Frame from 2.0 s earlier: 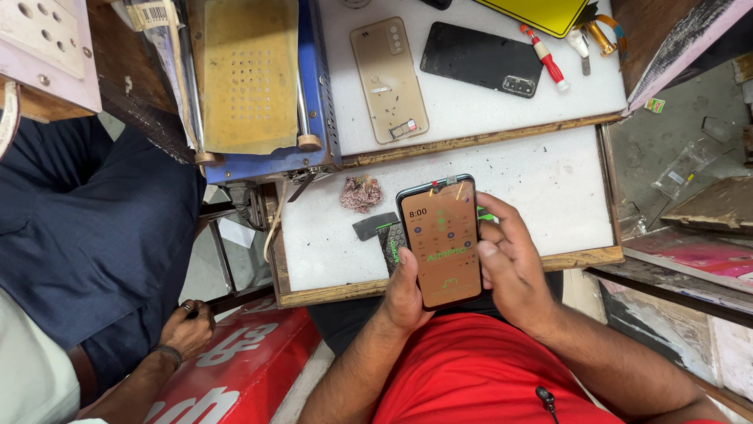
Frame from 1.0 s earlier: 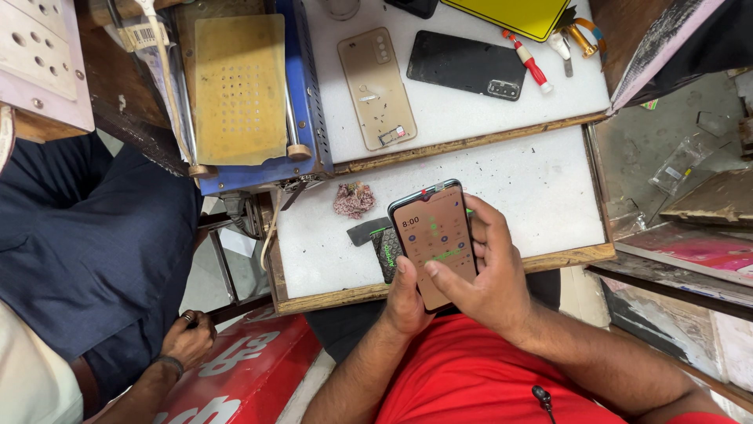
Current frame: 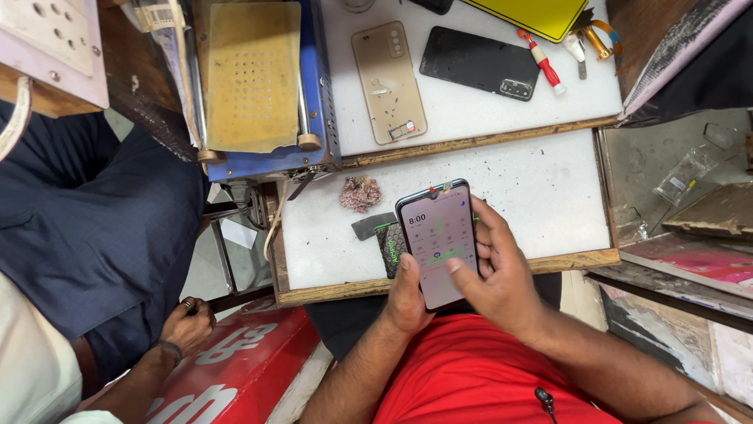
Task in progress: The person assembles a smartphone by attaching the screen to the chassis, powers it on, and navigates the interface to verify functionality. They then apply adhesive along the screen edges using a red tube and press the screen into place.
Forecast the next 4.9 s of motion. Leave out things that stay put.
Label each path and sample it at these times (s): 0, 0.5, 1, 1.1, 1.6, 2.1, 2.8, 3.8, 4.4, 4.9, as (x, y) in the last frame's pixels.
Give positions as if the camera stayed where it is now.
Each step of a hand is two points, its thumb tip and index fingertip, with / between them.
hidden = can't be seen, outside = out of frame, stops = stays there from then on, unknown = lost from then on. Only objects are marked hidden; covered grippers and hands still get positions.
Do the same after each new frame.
smartphone with open back: (439, 244) (452, 250) (442, 245) (458, 246) (414, 226) (434, 242) (450, 242) (441, 241) (402, 232) (450, 242)
left hand: (400, 256)/(465, 230) (421, 268)/(464, 243) (408, 261)/(463, 236) (423, 264)/(467, 240) (372, 238)/(449, 220) (398, 253)/(450, 234) (416, 262)/(463, 236) (409, 258)/(462, 238) (359, 247)/(438, 230) (419, 259)/(457, 234)
right hand: (454, 267)/(473, 201) (468, 232)/(472, 184) (441, 246)/(484, 169) (463, 218)/(494, 151) (439, 270)/(484, 202) (445, 235)/(470, 173) (453, 233)/(471, 184) (438, 259)/(463, 198) (435, 280)/(454, 219) (449, 219)/(463, 176)

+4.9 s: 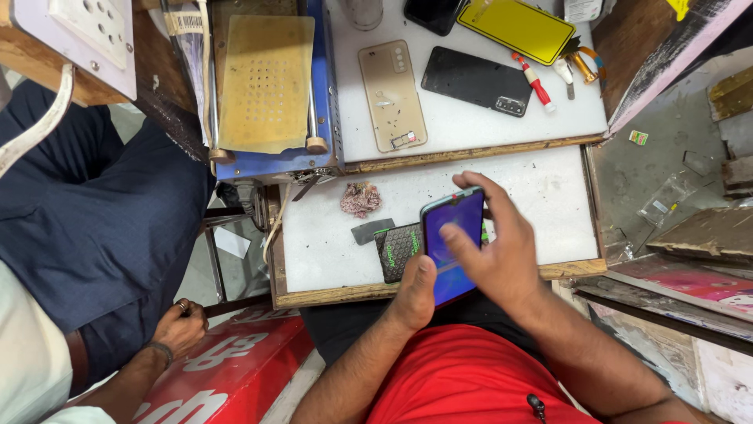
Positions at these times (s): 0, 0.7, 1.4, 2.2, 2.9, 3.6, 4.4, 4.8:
smartphone with open back: (453, 246) (422, 241) (440, 254) (451, 252) (434, 246) (445, 255) (461, 265) (449, 257)
left hand: (422, 261)/(459, 240) (380, 247)/(450, 235) (401, 250)/(471, 248) (408, 245)/(472, 244) (392, 244)/(461, 242) (400, 257)/(480, 261) (415, 261)/(489, 265) (397, 254)/(471, 255)
right hand: (453, 222)/(467, 183) (449, 280)/(455, 214) (483, 243)/(494, 182) (477, 300)/(460, 261) (444, 317)/(469, 259) (453, 322)/(489, 233) (481, 230)/(484, 226) (473, 312)/(472, 312)

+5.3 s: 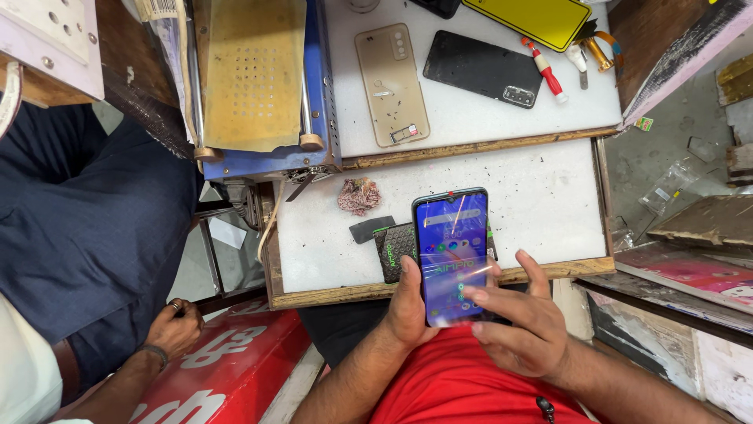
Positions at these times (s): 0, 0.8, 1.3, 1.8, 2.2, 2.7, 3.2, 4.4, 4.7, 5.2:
smartphone with open back: (453, 258) (448, 252) (442, 251) (439, 251) (459, 253) (469, 242) (469, 236) (456, 237) (462, 236) (466, 235)
left hand: (398, 257)/(479, 251) (394, 256)/(475, 252) (391, 263)/(473, 249) (390, 263)/(467, 246) (412, 251)/(480, 236) (465, 288)/(457, 234) (454, 270)/(451, 232) (444, 261)/(440, 238) (451, 263)/(444, 238) (462, 274)/(449, 238)
right hand: (478, 321)/(484, 325) (482, 300)/(489, 301) (455, 314)/(465, 314) (469, 304)/(474, 301) (499, 267)/(497, 262) (506, 264)/(502, 262) (509, 280)/(507, 279) (499, 288)/(495, 288) (501, 287)/(497, 288) (503, 283)/(501, 280)

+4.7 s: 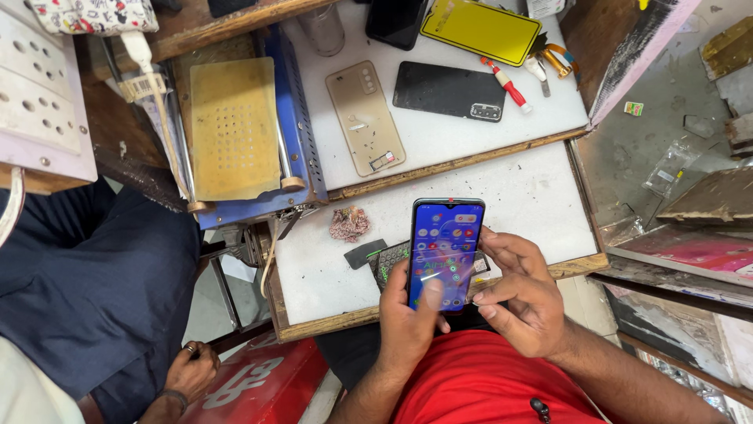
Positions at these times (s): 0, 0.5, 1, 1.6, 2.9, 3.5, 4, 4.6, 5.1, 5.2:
smartphone with open back: (445, 256) (448, 254) (450, 260) (460, 269) (445, 264) (436, 255) (431, 253) (450, 257) (433, 252) (433, 253)
left hand: (437, 283)/(429, 260) (448, 293)/(433, 258) (442, 295)/(433, 262) (445, 302)/(440, 268) (433, 292)/(434, 261) (428, 284)/(424, 256) (425, 282)/(418, 254) (441, 289)/(433, 257) (396, 273)/(407, 253) (402, 269)/(414, 252)
right hand: (482, 304)/(479, 305) (483, 299)/(481, 296) (449, 280)/(499, 186) (454, 257)/(464, 216) (483, 260)/(467, 198) (477, 268)/(470, 197) (453, 276)/(444, 246) (478, 217)/(462, 223) (510, 209)/(487, 200) (496, 225)/(482, 211)

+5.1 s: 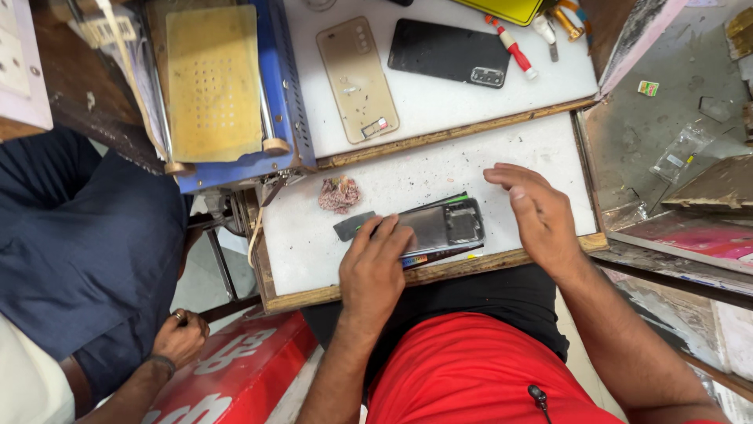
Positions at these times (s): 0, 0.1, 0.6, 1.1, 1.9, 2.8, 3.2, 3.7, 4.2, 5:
smartphone with open back: (429, 230) (430, 231) (421, 238) (429, 230) (429, 230) (468, 218) (478, 222) (479, 220) (477, 223) (427, 207)
left hand: (391, 250)/(403, 229) (397, 247)/(410, 229) (414, 275)/(391, 242) (415, 261)/(398, 235) (416, 253)/(392, 217) (473, 248)/(460, 220) (527, 298)/(476, 225) (531, 286)/(474, 218) (489, 289)/(481, 234) (392, 239)/(396, 209)
right hand: (513, 187)/(489, 178) (497, 203)/(483, 189) (466, 256)/(468, 214) (466, 258)/(468, 225) (448, 255)/(442, 230) (484, 188)/(474, 154) (468, 196)/(442, 164) (465, 195)/(434, 166) (466, 189)/(450, 147) (471, 223)/(488, 160)

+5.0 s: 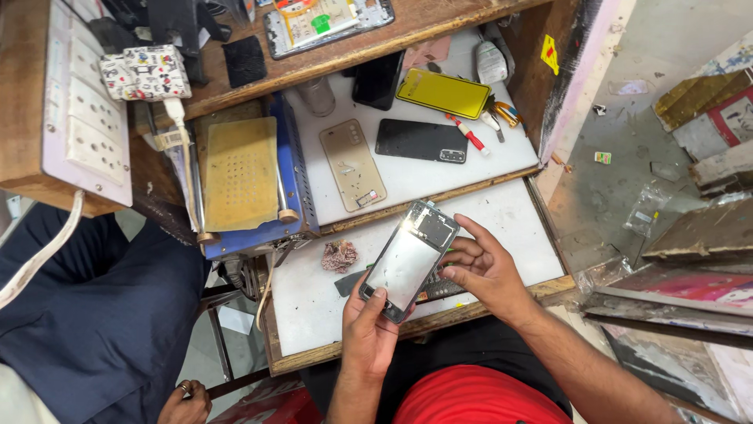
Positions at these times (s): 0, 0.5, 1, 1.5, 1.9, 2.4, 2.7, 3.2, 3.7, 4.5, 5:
smartphone with open back: (409, 260) (410, 264) (452, 265) (448, 253) (439, 257) (419, 255) (411, 266) (420, 279) (414, 273) stops
red glue tube: (468, 134) (468, 134) (468, 134) (468, 134) (468, 134) (468, 134) (468, 134) (468, 134) (468, 134) (480, 132) (422, 266)
crumpled pink patterned rag: (339, 256) (339, 256) (339, 256) (339, 256) (339, 256) (339, 256) (339, 256) (339, 256) (335, 251) (301, 259) (281, 262)
left hand: (381, 290)/(383, 265) (389, 296)/(378, 267) (435, 312)/(442, 296) (436, 307)/(447, 293) (419, 291)/(401, 256) (389, 284)/(400, 267) (402, 299)/(405, 281) (415, 310)/(404, 280) (332, 265)/(327, 255) (305, 284)/(307, 270) (392, 284)/(391, 261)
right hand: (448, 271)/(455, 217) (451, 266)/(459, 216) (464, 282)/(457, 206) (469, 289)/(449, 213) (461, 284)/(443, 219) (473, 243)/(463, 212) (467, 274)/(457, 239) (459, 292)/(447, 251) (472, 270)/(466, 243) (496, 144)/(492, 133) (431, 276)/(429, 267)

